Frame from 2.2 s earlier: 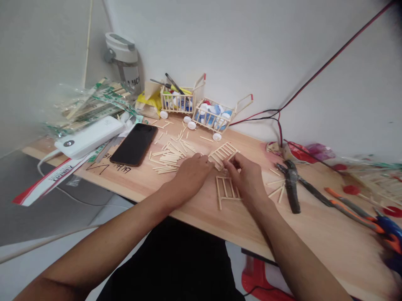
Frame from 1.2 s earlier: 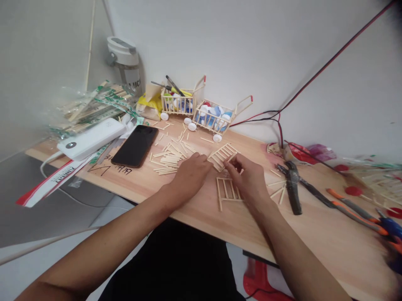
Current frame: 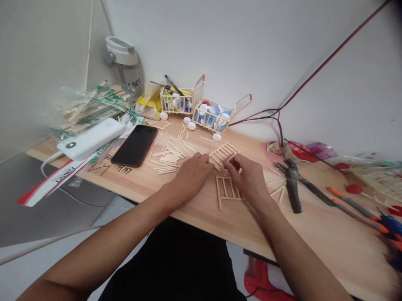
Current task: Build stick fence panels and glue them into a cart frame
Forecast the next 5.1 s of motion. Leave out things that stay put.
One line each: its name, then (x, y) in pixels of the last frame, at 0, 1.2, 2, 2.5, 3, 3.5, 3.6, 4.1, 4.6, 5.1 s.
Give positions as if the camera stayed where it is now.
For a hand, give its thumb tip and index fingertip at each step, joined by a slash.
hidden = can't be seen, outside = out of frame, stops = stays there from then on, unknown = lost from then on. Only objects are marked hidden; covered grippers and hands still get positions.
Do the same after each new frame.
short wooden stick: (275, 171) (275, 171) (275, 171) (275, 170) (275, 172) (254, 164) (242, 168) (227, 169) stops
left hand: (211, 171)/(209, 174) (233, 155)/(233, 158) (231, 154)/(230, 159) stops
right hand: (226, 163)/(229, 170) (227, 161)/(227, 167) (282, 167)/(279, 165) (280, 170)/(279, 173) (276, 172)/(275, 173) (257, 167)/(256, 169) (246, 168)/(244, 171) (229, 169)/(228, 171) stops

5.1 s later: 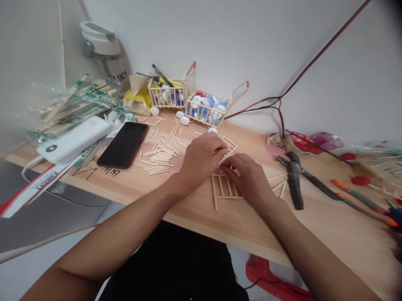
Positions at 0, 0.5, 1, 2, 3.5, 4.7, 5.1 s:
right hand: (223, 167)/(223, 170) (228, 167)/(227, 170) (227, 166)/(226, 168) (227, 170)/(229, 174) (232, 165)/(228, 166) (231, 169)/(226, 171) (230, 168)/(227, 168)

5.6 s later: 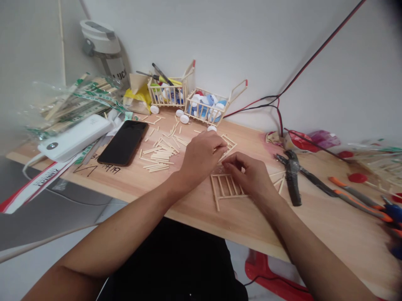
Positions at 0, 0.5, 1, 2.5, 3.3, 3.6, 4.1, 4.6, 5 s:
short wooden stick: (221, 164) (222, 163) (237, 147) hidden (278, 138) (272, 139) (271, 136) (219, 159) (216, 157)
right hand: (227, 165)/(224, 165) (227, 163)/(224, 164) (244, 149)/(243, 148) unknown

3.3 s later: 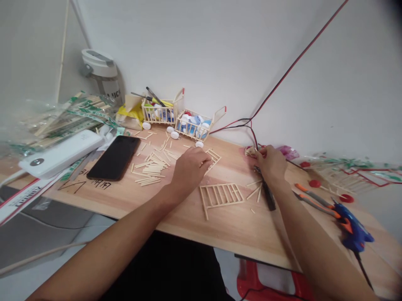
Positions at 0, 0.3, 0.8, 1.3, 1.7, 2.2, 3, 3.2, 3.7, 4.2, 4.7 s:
short wooden stick: (254, 153) (250, 154) (248, 151) (207, 172) (204, 170) (200, 169) stops
left hand: (210, 161)/(210, 166) (210, 162)/(210, 167) (210, 162)/(210, 167) (211, 162)/(211, 167) (207, 158)/(210, 159) (192, 179)/(196, 179) (197, 180)/(202, 179) stops
right hand: (257, 152)/(259, 155) (253, 153)/(254, 156) (251, 152)/(248, 153) (208, 171)/(205, 171) (207, 170)/(208, 175) (207, 170)/(208, 175) (207, 171)/(208, 175) (207, 171)/(208, 175) (207, 171)/(208, 175) (207, 170)/(209, 175) (206, 171)/(206, 173)

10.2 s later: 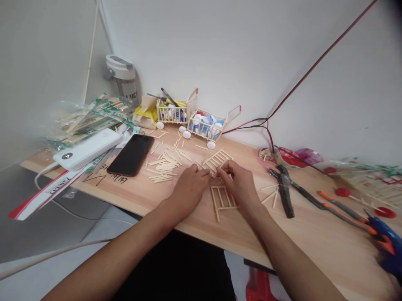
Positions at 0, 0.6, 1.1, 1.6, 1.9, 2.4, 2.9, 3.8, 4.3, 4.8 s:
left hand: (209, 180)/(211, 182) (208, 180)/(211, 181) (208, 180)/(212, 181) (209, 181)/(212, 181) (209, 180)/(212, 181) (208, 180)/(211, 181) (208, 180)/(212, 181) (208, 181)/(211, 181) (212, 156)/(220, 153) (211, 152)/(209, 149)

